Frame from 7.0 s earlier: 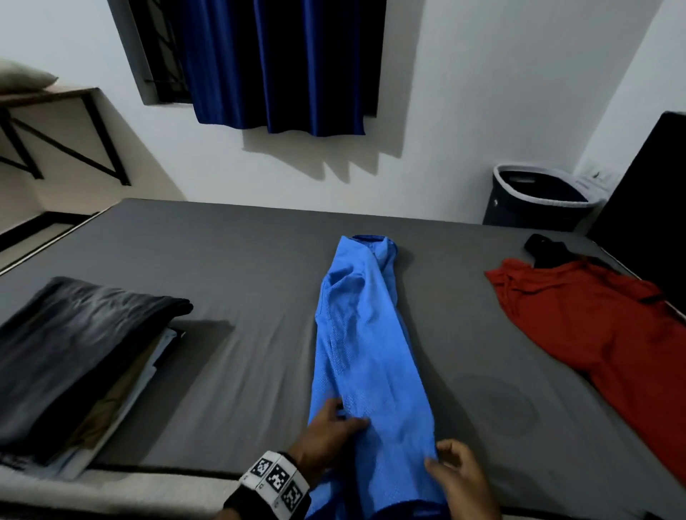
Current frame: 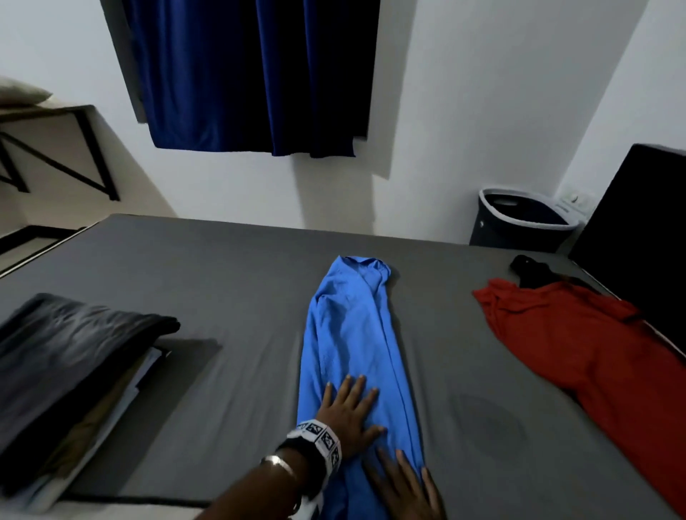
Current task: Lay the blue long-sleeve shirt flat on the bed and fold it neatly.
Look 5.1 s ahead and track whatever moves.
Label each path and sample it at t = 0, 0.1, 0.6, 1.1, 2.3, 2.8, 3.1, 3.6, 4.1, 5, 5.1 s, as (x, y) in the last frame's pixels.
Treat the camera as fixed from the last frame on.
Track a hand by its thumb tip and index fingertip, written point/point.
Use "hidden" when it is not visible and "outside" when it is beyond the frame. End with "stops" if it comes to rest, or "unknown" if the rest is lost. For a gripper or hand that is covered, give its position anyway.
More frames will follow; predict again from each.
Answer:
blue long-sleeve shirt: (356, 375) (358, 376) (355, 407) (359, 417) (358, 426) (357, 432) (353, 437) (358, 382) (355, 381) (352, 371) (350, 370)
left hand: (390, 426)/(376, 391) (386, 429)/(367, 388) (332, 464)/(303, 439) (331, 502)/(323, 479) outside outside (315, 519)/(320, 512) (326, 361)/(324, 380) (318, 369)/(316, 375) (347, 374)/(348, 348) (354, 388)/(352, 356)
right hand: (375, 456)/(369, 426) (380, 471)/(385, 429) (387, 477)/(411, 471) (401, 504)/(400, 498) outside outside outside (392, 374)/(387, 376) (391, 390)/(388, 384) (361, 376)/(360, 344) (353, 385)/(355, 354)

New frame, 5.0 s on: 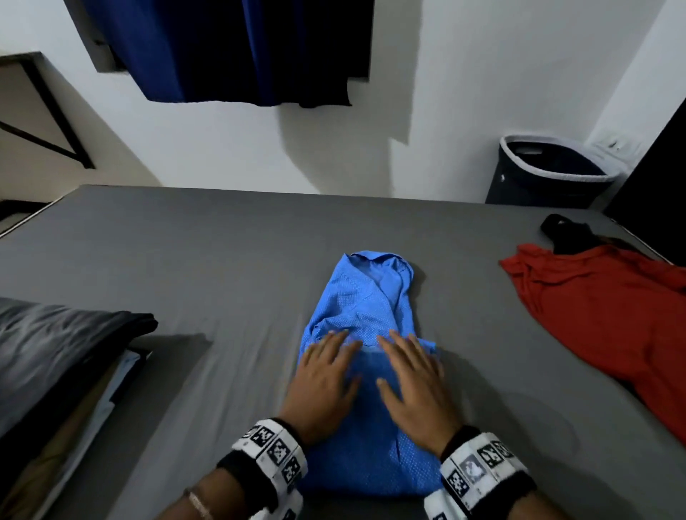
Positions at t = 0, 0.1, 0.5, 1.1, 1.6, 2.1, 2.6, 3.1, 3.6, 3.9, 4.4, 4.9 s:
blue long-sleeve shirt: (367, 373) (364, 368) (365, 369) (369, 382) (369, 400) (376, 464) (376, 469) (376, 461) (383, 413) (375, 383) (375, 380) (374, 376)
left hand: (361, 377)/(360, 343) (369, 391)/(365, 350) (369, 390)/(361, 346) (332, 453)/(305, 414) (325, 466)/(304, 482) outside/(284, 484) outside/(328, 484) outside/(350, 504) (335, 390)/(341, 381) (345, 351)/(337, 349) (341, 340)/(325, 323) (382, 384)/(377, 345)
right hand: (378, 381)/(375, 339) (369, 388)/(368, 348) (369, 389)/(369, 352) (423, 475)/(441, 438) (436, 488)/(439, 488) outside outside/(432, 507) outside (450, 406)/(437, 399) (418, 355)/(414, 356) (421, 354)/(431, 343) (384, 381)/(380, 344)

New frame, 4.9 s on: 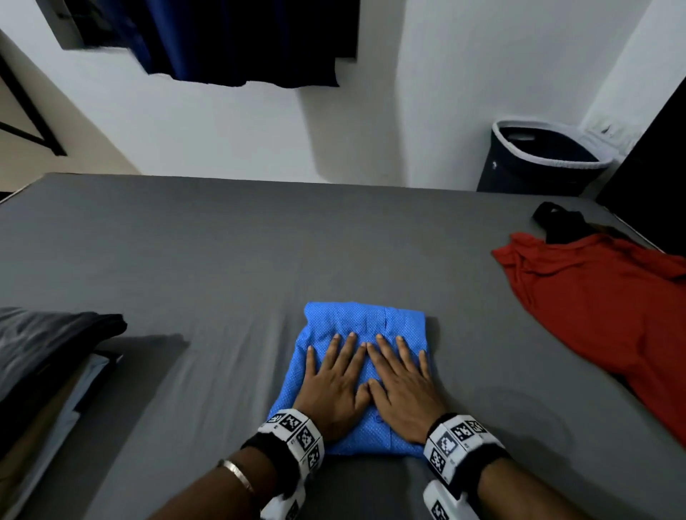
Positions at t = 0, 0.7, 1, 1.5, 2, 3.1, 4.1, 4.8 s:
blue long-sleeve shirt: (362, 375) (365, 379) (368, 381) (361, 373) (355, 387) (357, 392) (147, 457) (113, 467)
left hand: (372, 384)/(366, 342) (367, 346)/(358, 313) (369, 349)/(360, 320) (380, 422)/(366, 378) (314, 456)/(289, 449) (341, 434)/(333, 417) (116, 516)/(111, 497) outside
right hand: (373, 381)/(369, 341) (368, 343)/(373, 313) (370, 351)/(372, 319) (373, 418)/(370, 370) (367, 330)/(366, 300) (357, 338)/(360, 332) (169, 377)/(172, 363) (148, 384)/(151, 345)

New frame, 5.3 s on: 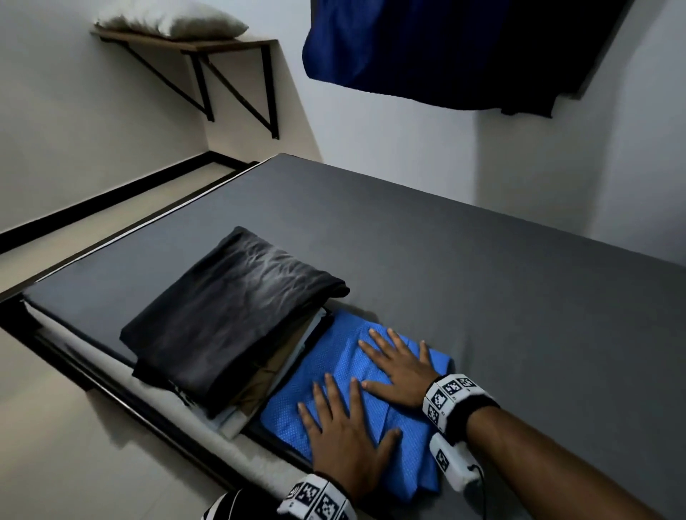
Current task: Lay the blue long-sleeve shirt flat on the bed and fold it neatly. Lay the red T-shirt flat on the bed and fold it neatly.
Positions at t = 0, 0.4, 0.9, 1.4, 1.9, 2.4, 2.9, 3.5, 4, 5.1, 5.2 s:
blue long-sleeve shirt: (362, 399) (358, 393) (355, 378) (372, 358) stops
left hand: (404, 438)/(358, 410) (402, 432)/(358, 402) (419, 450)/(375, 394) outside outside outside outside outside outside outside outside
right hand: (362, 382)/(361, 340) (365, 382)/(363, 344) (482, 478)/(466, 433) outside outside outside outside outside outside unknown

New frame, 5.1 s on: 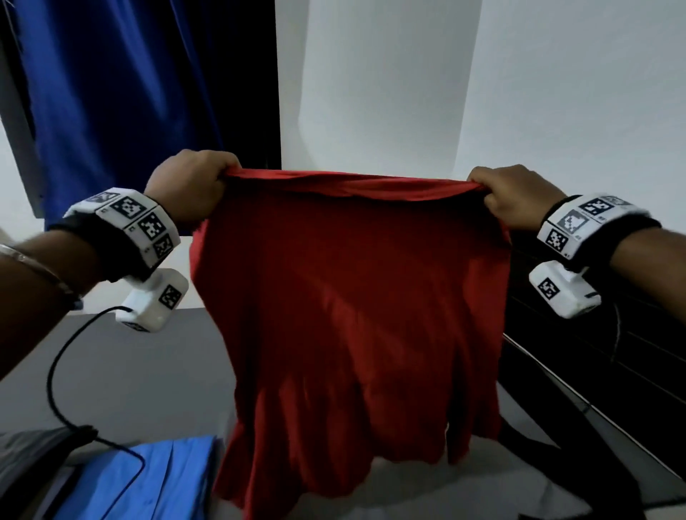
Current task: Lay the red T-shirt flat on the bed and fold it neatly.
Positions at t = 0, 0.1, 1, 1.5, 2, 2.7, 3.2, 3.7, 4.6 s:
red T-shirt: (354, 322) (356, 319) (352, 314) (339, 262) (334, 458) (334, 459) (334, 433) (332, 418) (326, 407)
left hand: (222, 175)/(240, 182) (217, 178)/(235, 185) (221, 177)/(222, 193) (215, 178)/(224, 172) (273, 516)/outside outside (259, 384)/(259, 387) (266, 383)/(259, 387) (221, 350)/(217, 355)
right hand: (496, 198)/(476, 195) (505, 198)/(483, 197) (487, 194)/(471, 192) (447, 203)/(446, 188) (469, 511)/outside outside (410, 376)/(409, 375) (389, 368)/(396, 365) (412, 333)/(413, 336)

